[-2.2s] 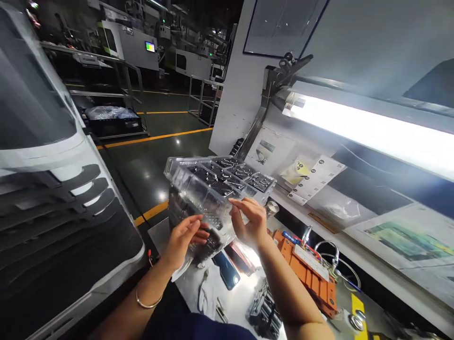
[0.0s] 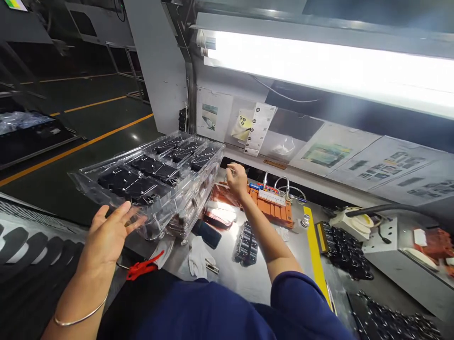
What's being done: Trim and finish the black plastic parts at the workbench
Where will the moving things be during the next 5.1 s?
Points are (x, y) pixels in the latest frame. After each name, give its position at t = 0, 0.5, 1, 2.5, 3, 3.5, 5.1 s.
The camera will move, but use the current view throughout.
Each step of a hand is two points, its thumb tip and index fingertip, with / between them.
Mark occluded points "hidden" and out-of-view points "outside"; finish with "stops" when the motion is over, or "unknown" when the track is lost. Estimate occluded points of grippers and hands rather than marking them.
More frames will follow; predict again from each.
clear tray filled with black parts: (152, 172) (159, 168) hidden (159, 153) (153, 223) outside hidden
left hand: (134, 207)/(114, 195) (136, 205)/(122, 203) unknown
right hand: (226, 172)/(225, 167) (241, 176)/(239, 177) (221, 208)/(224, 203) (188, 144)/(186, 147) (258, 148)/(230, 150) unknown

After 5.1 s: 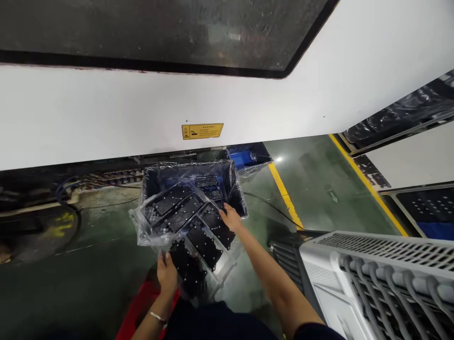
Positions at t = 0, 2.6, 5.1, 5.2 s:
right hand: (220, 215)/(220, 215) outside unknown

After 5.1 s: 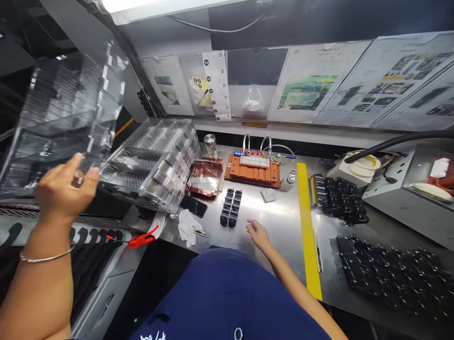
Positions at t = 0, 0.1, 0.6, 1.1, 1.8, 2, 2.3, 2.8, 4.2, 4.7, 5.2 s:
clear plastic compartment tray: (64, 123) (123, 156) (132, 162) (174, 153) stops
amber film strip: hidden hidden hidden (220, 181) (230, 208) (243, 218) (299, 254) outside (289, 214) (246, 175) (242, 166)
left hand: (98, 170)/(80, 157) (138, 184)/(132, 173) (152, 192)/(143, 175) (203, 180)/(207, 180) (227, 205)/(232, 207) (239, 217)/(244, 221) (303, 262)/(299, 256) outside (284, 212)/(273, 212) (245, 174)/(242, 177) (243, 165)/(239, 169)
right hand: (249, 226)/(245, 221) (247, 224)/(244, 220) (216, 176)/(222, 174) (224, 175)/(223, 174) (229, 209)/(226, 211) (244, 223)/(240, 223) (307, 265)/(298, 258) outside outside (282, 167)/(280, 166) (284, 160)/(289, 165)

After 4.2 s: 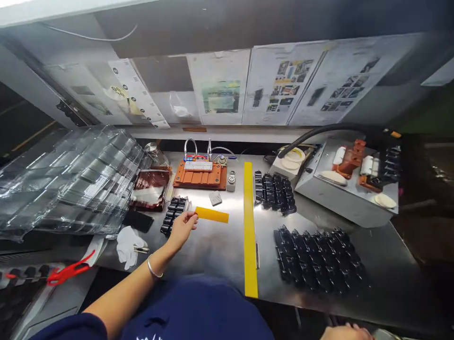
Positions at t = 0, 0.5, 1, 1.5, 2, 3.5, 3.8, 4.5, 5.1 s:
amber film strip: (211, 215) (177, 182) (177, 172) (191, 177) (192, 173) (200, 168) (200, 168) (200, 168) hidden
black ribbed plastic part: (177, 212) (177, 212) (177, 212) (177, 212) (177, 212) (177, 212) (180, 213) (189, 169) (197, 167)
left hand: (200, 216)/(197, 216) (170, 181)/(174, 184) (173, 171)/(175, 176) (179, 171)/(178, 174) (181, 169)/(179, 171) (187, 172)/(187, 171) (180, 176)/(180, 176) (184, 179)/(186, 175) (195, 176)/(197, 172)
right hand: (368, 308)/(372, 303) (219, 168)/(220, 168) (226, 161)/(232, 165) (205, 177)/(207, 180) (203, 175)/(205, 178) (201, 179)/(205, 184) (175, 218)/(185, 211) (194, 182)/(192, 178) (234, 164)/(234, 163)

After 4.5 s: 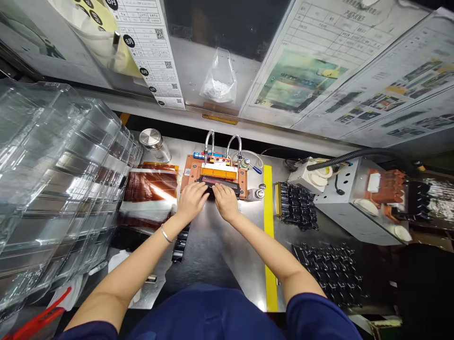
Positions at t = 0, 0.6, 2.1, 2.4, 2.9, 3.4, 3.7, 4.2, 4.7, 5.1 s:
black ribbed plastic part: (217, 186) (221, 177) (224, 255) hidden outside outside stops
amber film strip: hidden hidden hidden hidden hidden (142, 205) (139, 205) (142, 212) (136, 230) (157, 217)
left hand: (206, 195)/(207, 188) (212, 183)/(213, 177) (188, 271)/(201, 273) unknown
right hand: (215, 196)/(211, 188) (259, 171)/(257, 167) unknown

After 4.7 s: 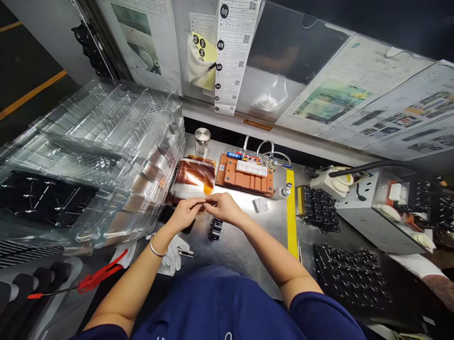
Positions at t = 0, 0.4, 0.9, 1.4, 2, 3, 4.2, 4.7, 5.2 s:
amber film strip: (206, 199) (221, 192) (283, 220) (280, 219) (277, 217) (256, 169) (254, 171) (254, 171) hidden
black ribbed plastic part: (216, 225) (216, 225) (216, 225) (216, 225) (216, 225) (216, 225) (222, 216) (248, 184) (252, 174)
left hand: (202, 204)/(208, 203) (197, 193)/(196, 192) (197, 183)/(198, 184) (245, 186)/(244, 181) (300, 181)/(300, 177) (240, 169)/(237, 170) (231, 172)/(230, 172) (246, 186)/(249, 183) (246, 178)/(248, 175)
right hand: (207, 204)/(204, 208) (232, 193)/(229, 196) (283, 215)/(281, 218) (282, 223)/(275, 220) (279, 221)/(273, 222) (268, 178)/(268, 179) (220, 221)/(225, 206) (251, 190)/(245, 182) (292, 173)/(288, 173)

